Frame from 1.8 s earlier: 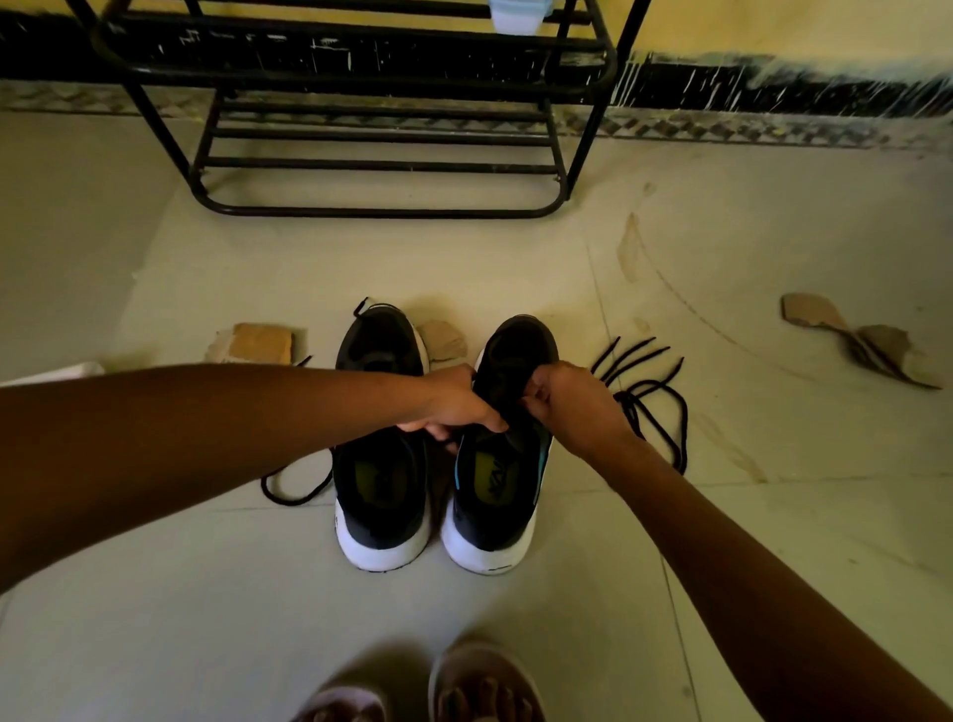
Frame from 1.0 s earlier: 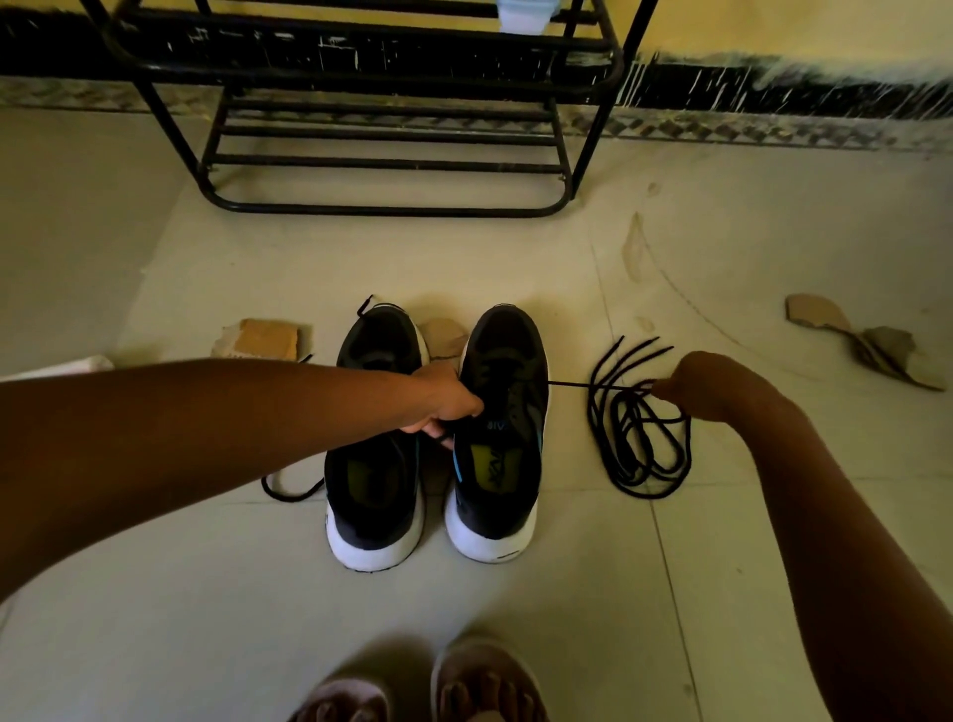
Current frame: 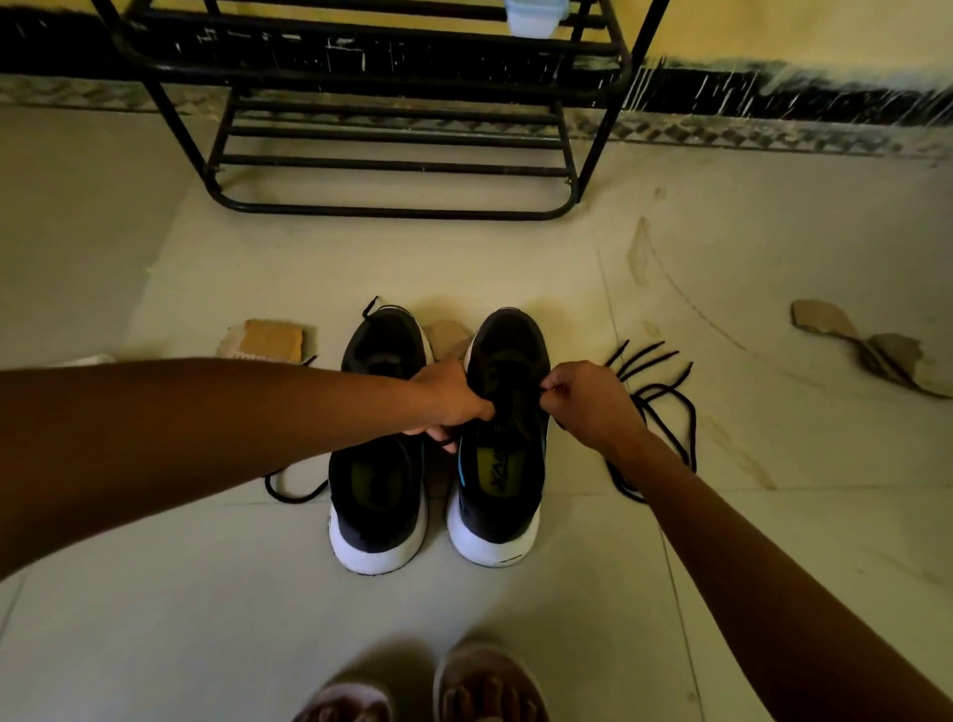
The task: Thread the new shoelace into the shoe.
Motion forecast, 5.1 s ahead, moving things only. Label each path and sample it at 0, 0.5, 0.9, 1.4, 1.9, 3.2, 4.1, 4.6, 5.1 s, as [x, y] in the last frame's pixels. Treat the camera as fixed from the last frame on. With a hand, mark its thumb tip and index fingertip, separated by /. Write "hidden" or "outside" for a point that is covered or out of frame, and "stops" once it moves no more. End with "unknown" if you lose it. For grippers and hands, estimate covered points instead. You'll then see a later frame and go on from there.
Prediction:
black shoelace: [533, 390] [484, 418] [486, 424] [486, 411] [566, 333] [569, 331] [540, 312] [538, 333] [538, 335]
left hand: [498, 414]/[483, 386] [486, 385]/[488, 399] [494, 405]/[502, 389] [499, 393]/[492, 376] [449, 375]/[454, 373] [582, 295]/[599, 250] [508, 325]/[504, 310] [497, 367]/[501, 376] [504, 372]/[506, 362]
right hand: [545, 392]/[541, 390] [501, 411]/[494, 421] [476, 426]/[478, 447] [477, 409]/[483, 428] [680, 278]/[670, 291] [613, 218]/[599, 261] [556, 354]/[546, 372] [534, 377]/[537, 359] [520, 369]/[543, 348]

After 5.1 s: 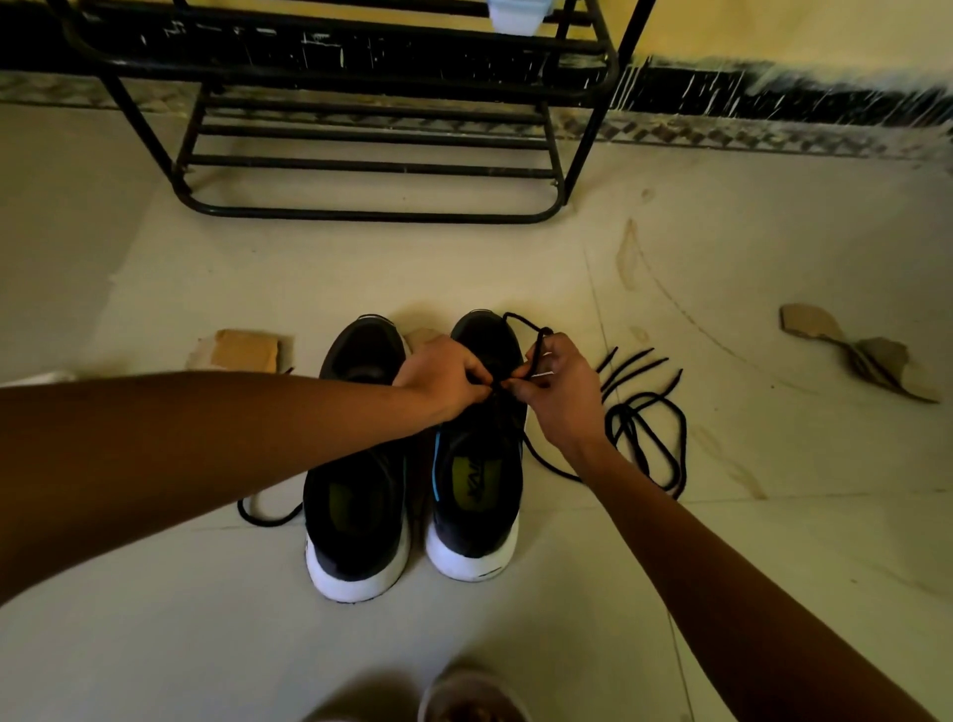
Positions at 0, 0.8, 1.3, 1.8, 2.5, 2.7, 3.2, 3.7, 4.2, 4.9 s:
black shoelace: [524, 345] [524, 354] [523, 357] [481, 376] [395, 446] [456, 384] [466, 380] [478, 383] [450, 391] [458, 270]
left hand: [490, 384]/[492, 372] [490, 380]/[492, 375] [490, 382]/[490, 374] [471, 356]/[475, 364] [391, 437]/[370, 462] [483, 379]/[452, 361] [441, 375]/[434, 393] [479, 371]/[469, 374] [437, 387]/[435, 399] [425, 130]/[461, 157]
right hand: [506, 381]/[529, 359] [506, 383]/[529, 373] [506, 384]/[533, 368] [475, 435]/[507, 381] [488, 427]/[505, 399] [488, 429]/[506, 404] [489, 430]/[506, 407] [489, 432]/[506, 409] [488, 428]/[506, 407] [475, 416]/[495, 381]

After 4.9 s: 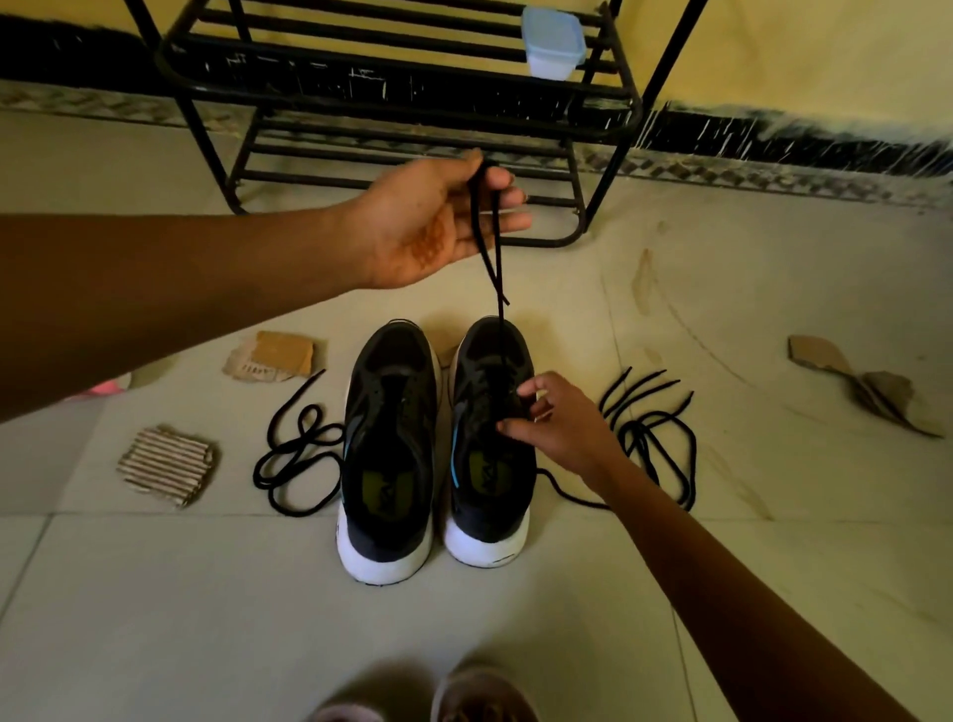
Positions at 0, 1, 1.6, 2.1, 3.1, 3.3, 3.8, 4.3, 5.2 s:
black shoelace: [497, 283] [480, 364] [485, 358] [475, 365] [483, 397] [482, 397] [482, 397] [485, 398] [495, 399]
left hand: [477, 160]/[509, 185] [503, 321]/[502, 326] [490, 315]/[496, 319] [480, 378]/[498, 335] [475, 393]/[476, 385] [471, 386]/[472, 383] [475, 384]/[480, 383] [475, 391]/[473, 388] [498, 406]/[476, 392]
right hand: [499, 421]/[518, 390] [497, 363]/[518, 327] [480, 361]/[484, 367] [484, 362]/[480, 373] [471, 413]/[476, 401] [470, 414]/[475, 402] [469, 412]/[477, 400] [507, 404]/[493, 397] [498, 397]/[488, 394]

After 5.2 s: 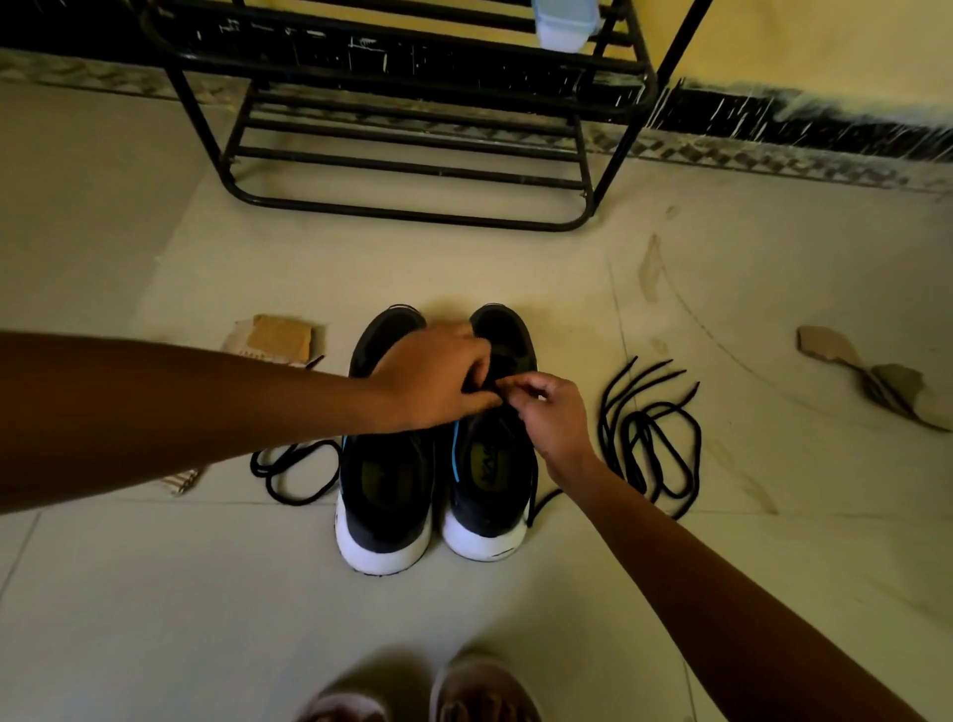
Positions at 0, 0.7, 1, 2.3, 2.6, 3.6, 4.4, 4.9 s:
black shoelace: [497, 389] [569, 407] [601, 415] [570, 350] [578, 342] [578, 340] [551, 311] [544, 382]
left hand: [501, 396]/[478, 382] [465, 425]/[443, 452] [486, 432]/[446, 452] [533, 461]/[505, 466] [548, 363]/[562, 288] [578, 338]/[561, 353] [518, 258]/[527, 268] [518, 410]/[514, 390]

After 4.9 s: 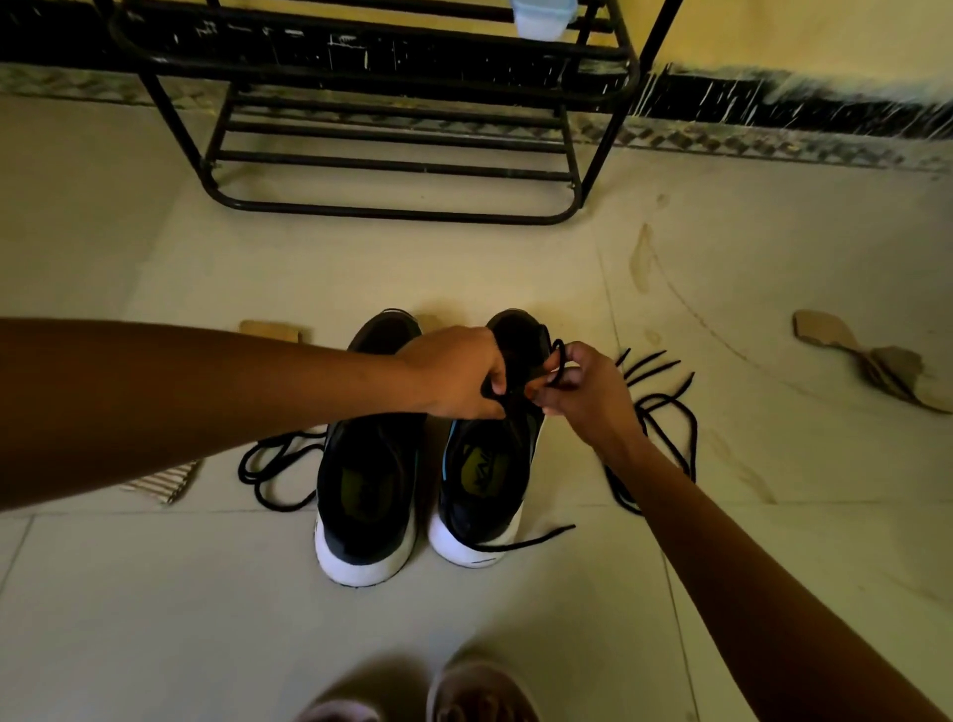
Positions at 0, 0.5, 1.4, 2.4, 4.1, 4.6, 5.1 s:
black shoelace: [533, 378] [527, 378] [526, 386] [540, 377] [435, 484] [434, 345] [461, 377]
left hand: [507, 407]/[504, 387] [494, 386]/[492, 390] [516, 397]/[515, 386] [516, 391]/[515, 379] [418, 494]/[424, 515] [487, 226]/[490, 247] [485, 331]/[486, 330]
right hand: [530, 391]/[548, 374] [529, 380]/[537, 349] [543, 379]/[544, 351] [544, 382]/[565, 364] [521, 437]/[538, 394] [496, 425]/[539, 380] [491, 427]/[530, 401]

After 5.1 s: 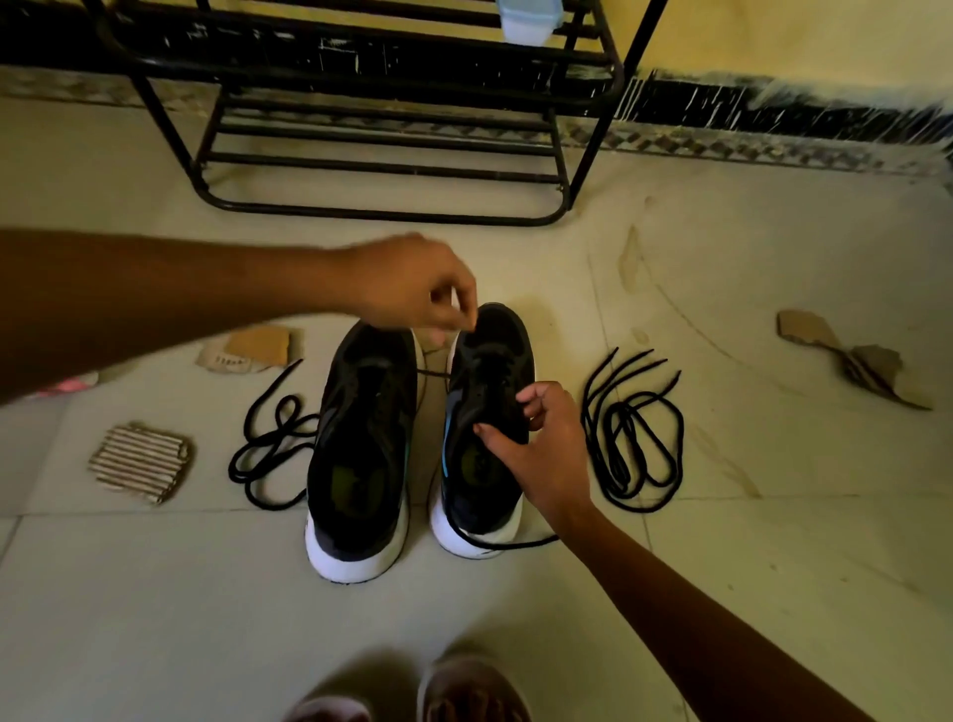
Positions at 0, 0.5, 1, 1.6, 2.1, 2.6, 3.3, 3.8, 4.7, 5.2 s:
black shoelace: [450, 374] [475, 388] [482, 394] [488, 398] [488, 396] [491, 400] [494, 388] [576, 400] [528, 417] [454, 444]
left hand: [473, 328]/[474, 328] [466, 375]/[470, 373] [476, 381]/[480, 382] [483, 383]/[482, 389] [480, 390]/[479, 379] [479, 378]/[490, 381] [467, 422]/[442, 424] [457, 416]/[432, 434] [504, 384]/[512, 392] [453, 434]/[473, 442]
right hand: [480, 424]/[518, 399] [452, 406]/[471, 404] [454, 411]/[467, 401] [455, 406]/[467, 400] [478, 410]/[484, 392] [479, 411]/[486, 395] [522, 387]/[519, 387] [768, 413]/[791, 409] [540, 435]/[525, 454] [466, 424]/[455, 424]

